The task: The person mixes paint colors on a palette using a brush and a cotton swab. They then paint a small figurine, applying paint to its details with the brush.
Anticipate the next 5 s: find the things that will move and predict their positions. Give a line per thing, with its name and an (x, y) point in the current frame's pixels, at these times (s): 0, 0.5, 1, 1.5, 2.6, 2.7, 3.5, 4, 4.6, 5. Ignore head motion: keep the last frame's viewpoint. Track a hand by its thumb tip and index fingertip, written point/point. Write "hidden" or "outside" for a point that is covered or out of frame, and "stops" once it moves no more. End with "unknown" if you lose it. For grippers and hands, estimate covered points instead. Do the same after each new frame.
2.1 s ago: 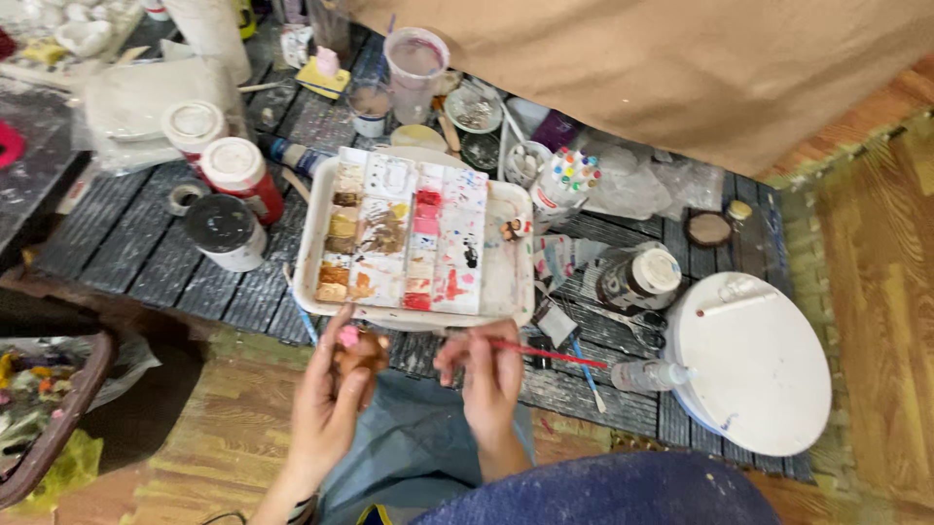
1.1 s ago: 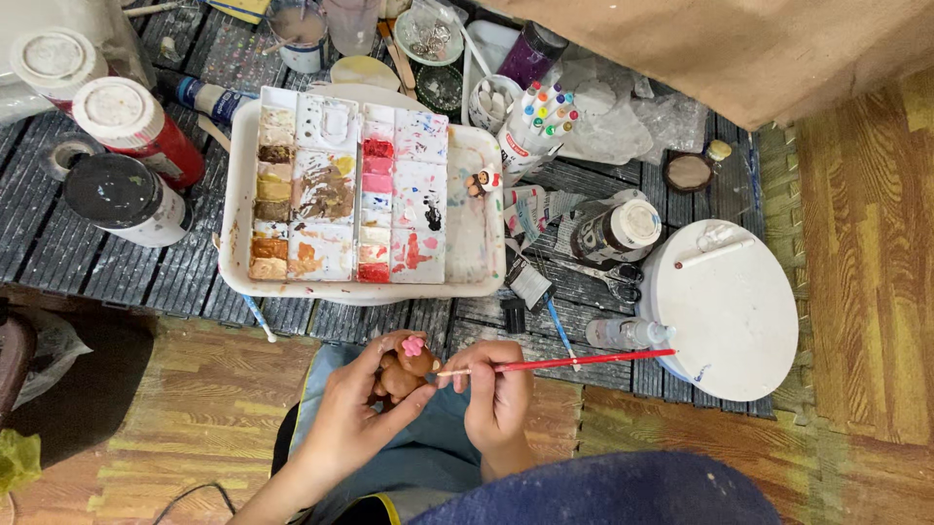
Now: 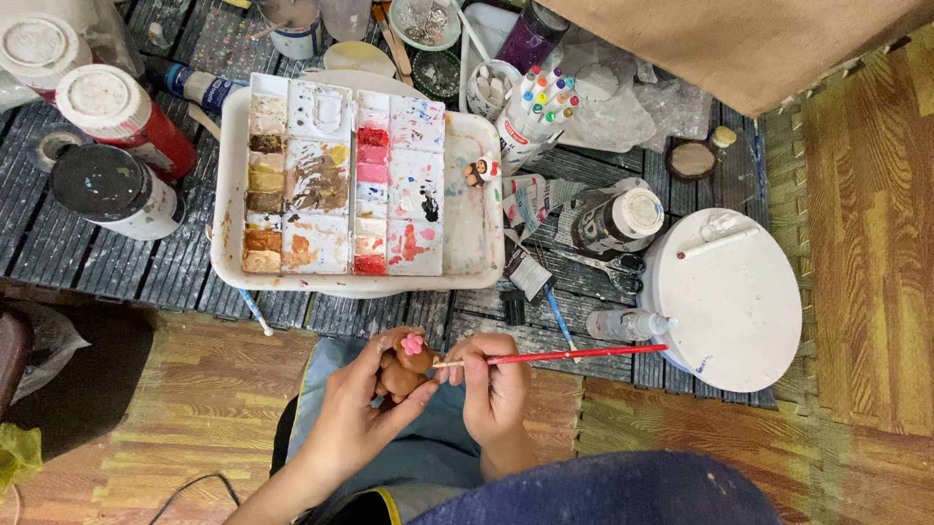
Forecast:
brown figurine with pink flower: (404, 365) (407, 365) (407, 365) (414, 336) (98, 377) (92, 377) (325, 335) (441, 362) (440, 371) (440, 371)
red-handled paintbrush: (552, 356) (555, 359) (555, 359) (569, 374) (365, 252) (359, 230) (474, 301) (558, 397) stops
left hand: (432, 389)/(412, 333) (432, 391)/(415, 335) (433, 387)/(414, 331) (412, 357)/(412, 308) (111, 382)/(35, 366) (100, 383)/(23, 369) (330, 352)/(302, 306) (446, 382)/(443, 338) (451, 387)/(442, 342) (451, 388)/(443, 342)
right hand: (471, 355)/(466, 351) (473, 354)/(468, 350) (477, 352)/(469, 351) (514, 356)/(517, 348) (322, 251)/(326, 245) (303, 249)/(310, 246) (427, 295)/(434, 297) (506, 377)/(498, 372) (489, 382)/(486, 375) (489, 381)/(487, 375)

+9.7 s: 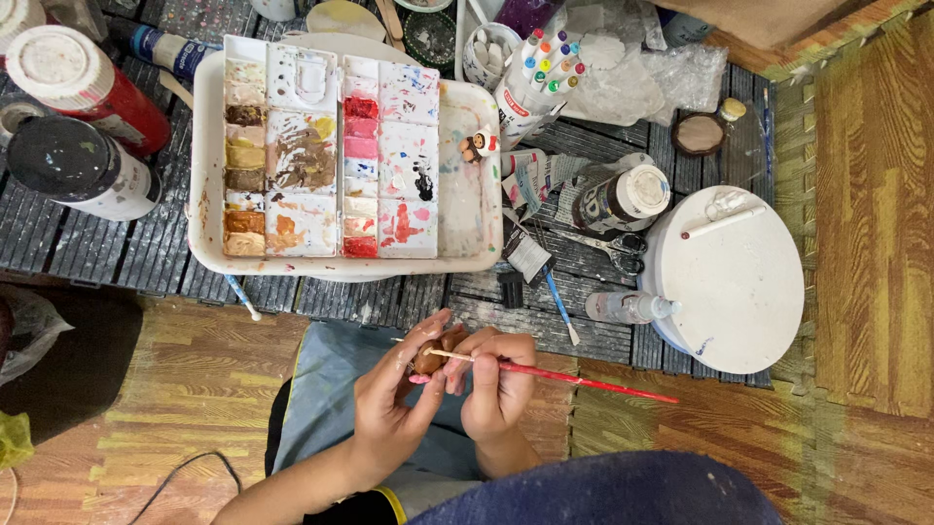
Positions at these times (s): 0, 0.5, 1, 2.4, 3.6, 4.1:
brown figurine with pink flower: (430, 357) (429, 358) (429, 358) (392, 361) stops
red-handled paintbrush: (553, 375) (553, 373) (555, 372) (540, 338) stops
left hand: (444, 371)/(435, 324) (443, 373)/(434, 325) (443, 373)/(435, 326) (387, 354)/(391, 307) (395, 357)/(403, 315) (398, 357)/(405, 315)
right hand: (487, 359)/(483, 352) (489, 357)/(484, 353) (495, 357)/(489, 352) (461, 347)/(453, 343) stops

